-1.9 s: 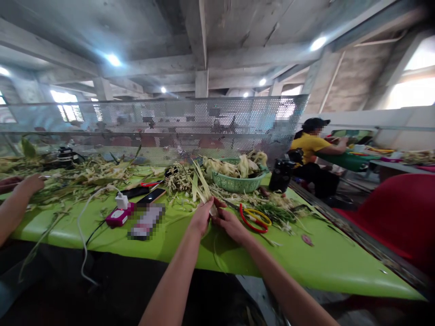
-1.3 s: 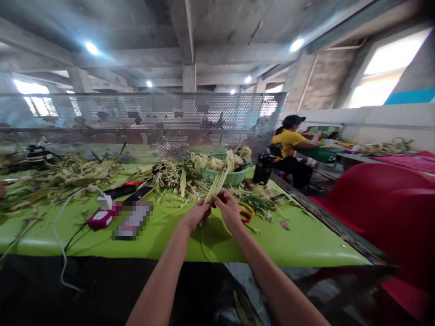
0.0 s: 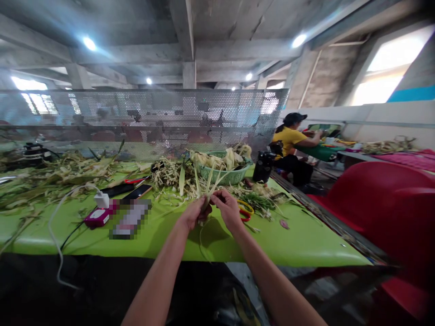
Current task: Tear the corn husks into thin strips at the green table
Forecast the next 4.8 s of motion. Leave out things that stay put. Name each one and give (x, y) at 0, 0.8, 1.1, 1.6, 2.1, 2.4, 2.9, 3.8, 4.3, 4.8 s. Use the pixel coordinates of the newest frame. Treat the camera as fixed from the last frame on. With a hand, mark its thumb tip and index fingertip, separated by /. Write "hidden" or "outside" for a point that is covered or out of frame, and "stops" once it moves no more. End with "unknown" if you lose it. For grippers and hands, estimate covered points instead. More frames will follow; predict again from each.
bunch of pale green corn husks: (207, 186) (196, 184) (190, 183) (184, 181) (179, 178) (157, 177) (162, 179) (187, 181) (190, 181) (190, 185)
single pale corn husk leaf: (181, 179) (181, 179) (181, 179) (181, 179) (181, 179) (181, 179) (185, 174) (196, 209) (202, 208) (203, 208)
left hand: (208, 194)/(209, 205) (201, 194)/(203, 196) (198, 191)/(202, 195) (194, 189)/(196, 189) (187, 186)/(189, 190) (164, 184)/(167, 189) (173, 186)/(172, 190) (190, 197)/(189, 194) (196, 199)/(194, 195) (197, 198)/(194, 195)
right hand: (212, 196)/(213, 199) (227, 189)/(226, 192) (230, 188)/(230, 190) (205, 201)/(208, 197) (194, 213)/(196, 207) (188, 183)/(190, 187) (188, 181)/(190, 185) (197, 200)/(200, 198) (204, 199)/(203, 195) (201, 194)/(202, 196)

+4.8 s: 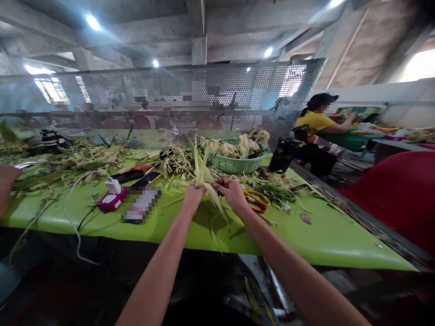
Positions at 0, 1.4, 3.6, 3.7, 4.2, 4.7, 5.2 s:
bunch of pale green corn husks: (201, 173) (206, 173) (175, 158) (187, 157) (198, 146) (212, 171) (221, 171)
left hand: (209, 188)/(205, 184) (205, 190)/(209, 185) (185, 165)/(187, 168) (191, 168)/(189, 171) (207, 155)/(208, 163) (218, 178)/(219, 185) (227, 183)/(223, 191)
right hand: (213, 183)/(214, 186) (212, 186)/(213, 189) (303, 179)/(304, 184) (305, 180)/(306, 185) (273, 179)/(275, 180) (220, 183)/(220, 186) (223, 179)/(220, 179)

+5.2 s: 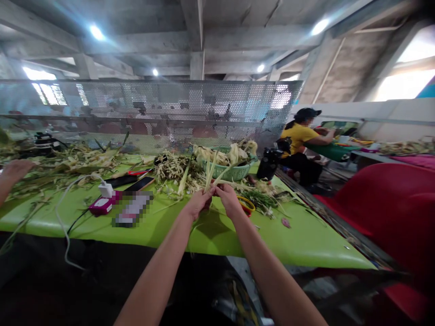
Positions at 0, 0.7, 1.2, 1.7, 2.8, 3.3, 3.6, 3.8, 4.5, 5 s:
bunch of pale green corn husks: (209, 177) (230, 171) (223, 176) (222, 176) (214, 174) (219, 174) (233, 171) (226, 182) (214, 174) (189, 174)
left hand: (214, 189)/(211, 196) (211, 200)/(211, 192) (218, 202)/(218, 185) (219, 191)/(219, 190) (214, 187)/(217, 194) (221, 193)/(219, 197) (220, 197)/(217, 196) unknown
right hand: (211, 185)/(209, 185) (219, 178)/(215, 180) (216, 180)/(212, 182) (212, 182)/(210, 179) (217, 183)/(216, 183) (215, 184)/(211, 183) (228, 178)/(220, 181) (222, 186)/(217, 190) (213, 185)/(207, 185) (209, 193)/(209, 196)

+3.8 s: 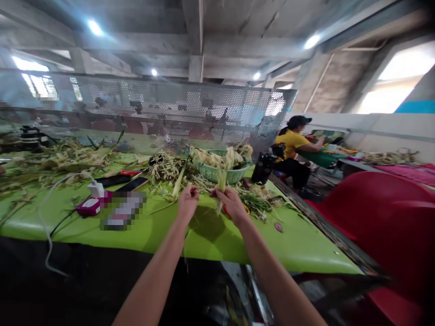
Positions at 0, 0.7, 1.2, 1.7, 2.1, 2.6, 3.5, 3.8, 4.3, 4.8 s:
bunch of pale green corn husks: (222, 184) (209, 175) (184, 174) (189, 174) (192, 173) (188, 175) (209, 174) (219, 179) (197, 177) (169, 178)
right hand: (217, 188)/(212, 191) (208, 186)/(202, 186) (204, 194)/(204, 198) unknown

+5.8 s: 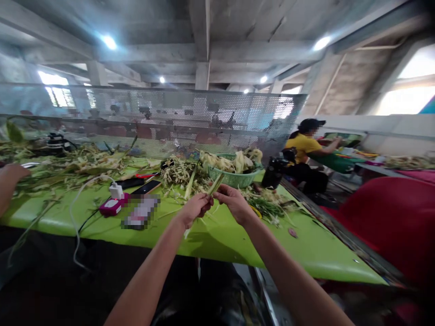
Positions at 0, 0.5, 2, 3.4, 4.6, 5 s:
left hand: (212, 195)/(211, 203) (210, 197)/(210, 203) (219, 192)/(219, 196) (218, 187)/(219, 193) (221, 192)/(220, 200) (207, 189)/(209, 197)
right hand: (214, 193)/(211, 188) (228, 197)/(225, 192) (265, 193)/(264, 191) (258, 190)/(257, 184) (227, 199)/(224, 195) (225, 199)/(227, 201)

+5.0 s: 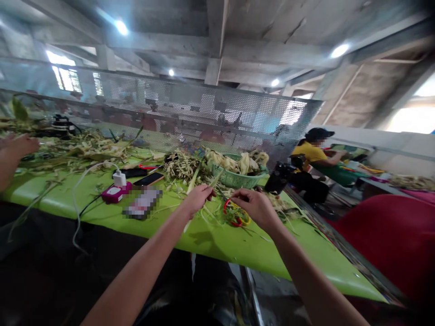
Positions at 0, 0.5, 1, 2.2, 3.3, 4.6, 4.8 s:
bunch of pale green corn husks: (209, 189) (215, 192) (223, 190) (232, 195) (221, 194) (228, 197) (235, 197)
left hand: (212, 187)/(214, 194) (221, 186)/(225, 190) (218, 196)/(222, 204) (230, 201)/(231, 207) (219, 193)/(220, 195) (223, 201)/(226, 197) (229, 205)/(230, 198)
right hand: (231, 198)/(232, 200) (225, 190)/(226, 192) (237, 193)/(237, 195) (233, 198)/(232, 201) (227, 204)/(224, 207) (232, 197)/(230, 203) (236, 197)/(233, 201)

